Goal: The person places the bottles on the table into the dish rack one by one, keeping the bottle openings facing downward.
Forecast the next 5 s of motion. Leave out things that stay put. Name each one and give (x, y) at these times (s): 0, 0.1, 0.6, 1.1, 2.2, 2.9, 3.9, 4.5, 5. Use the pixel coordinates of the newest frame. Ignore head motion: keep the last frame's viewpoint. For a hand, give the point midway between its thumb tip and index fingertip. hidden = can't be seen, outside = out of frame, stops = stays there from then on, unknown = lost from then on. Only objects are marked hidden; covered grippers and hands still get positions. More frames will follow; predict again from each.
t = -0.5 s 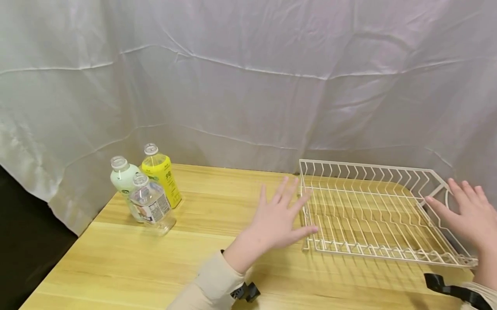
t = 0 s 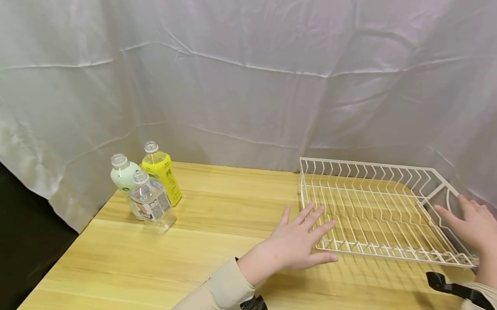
white wire dish rack: (379, 211) (379, 212) (375, 211) (358, 205) (315, 198) (282, 194) (270, 193) stops
left hand: (340, 237) (339, 237) (334, 238) (312, 226) (256, 212) (225, 209) (186, 218) (131, 211) (147, 208)
right hand: (455, 199) (455, 198) (449, 199) (422, 196) (372, 201) (342, 193) (333, 192) (332, 192) unknown

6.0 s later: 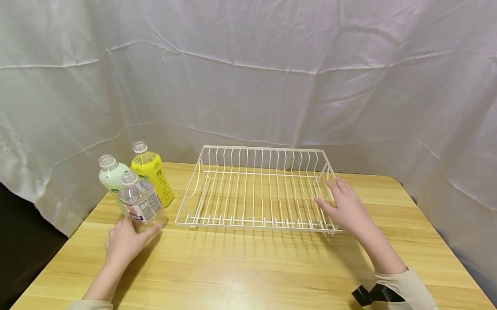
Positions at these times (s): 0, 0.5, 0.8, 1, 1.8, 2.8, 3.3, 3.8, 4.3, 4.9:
clear bottle with blue and white label: (143, 204) (145, 201) (149, 196) (153, 188) (208, 171) (266, 187) (276, 193) (281, 194) (283, 193) (274, 185)
left hand: (149, 220) (153, 220) (153, 216) (153, 212) (188, 183) (242, 187) (250, 191) (255, 190) (252, 189) (245, 183)

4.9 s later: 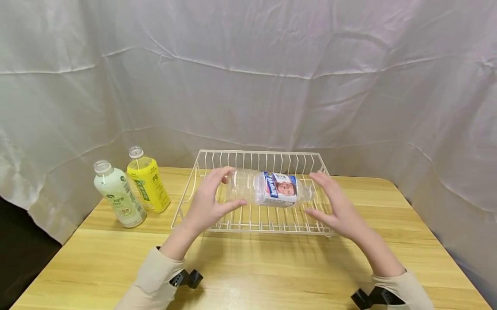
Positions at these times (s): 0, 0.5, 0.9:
clear bottle with blue and white label: (273, 189) (255, 174) (273, 168)
left hand: (243, 187) (233, 169) (263, 150)
right hand: (309, 192) (321, 185) unknown

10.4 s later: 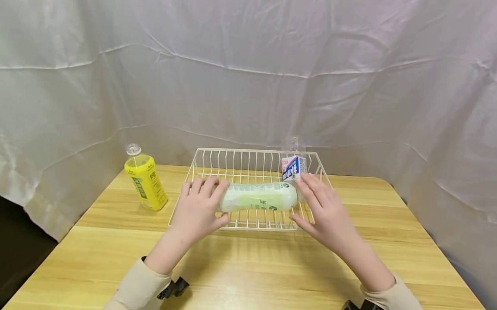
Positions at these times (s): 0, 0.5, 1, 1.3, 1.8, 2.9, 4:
pale green bottle: (259, 197) (264, 203) (267, 195) (263, 197) (254, 191) (232, 170) hidden
left hand: (229, 197) (236, 200) (229, 190) (229, 188) (221, 183) (224, 158) unknown

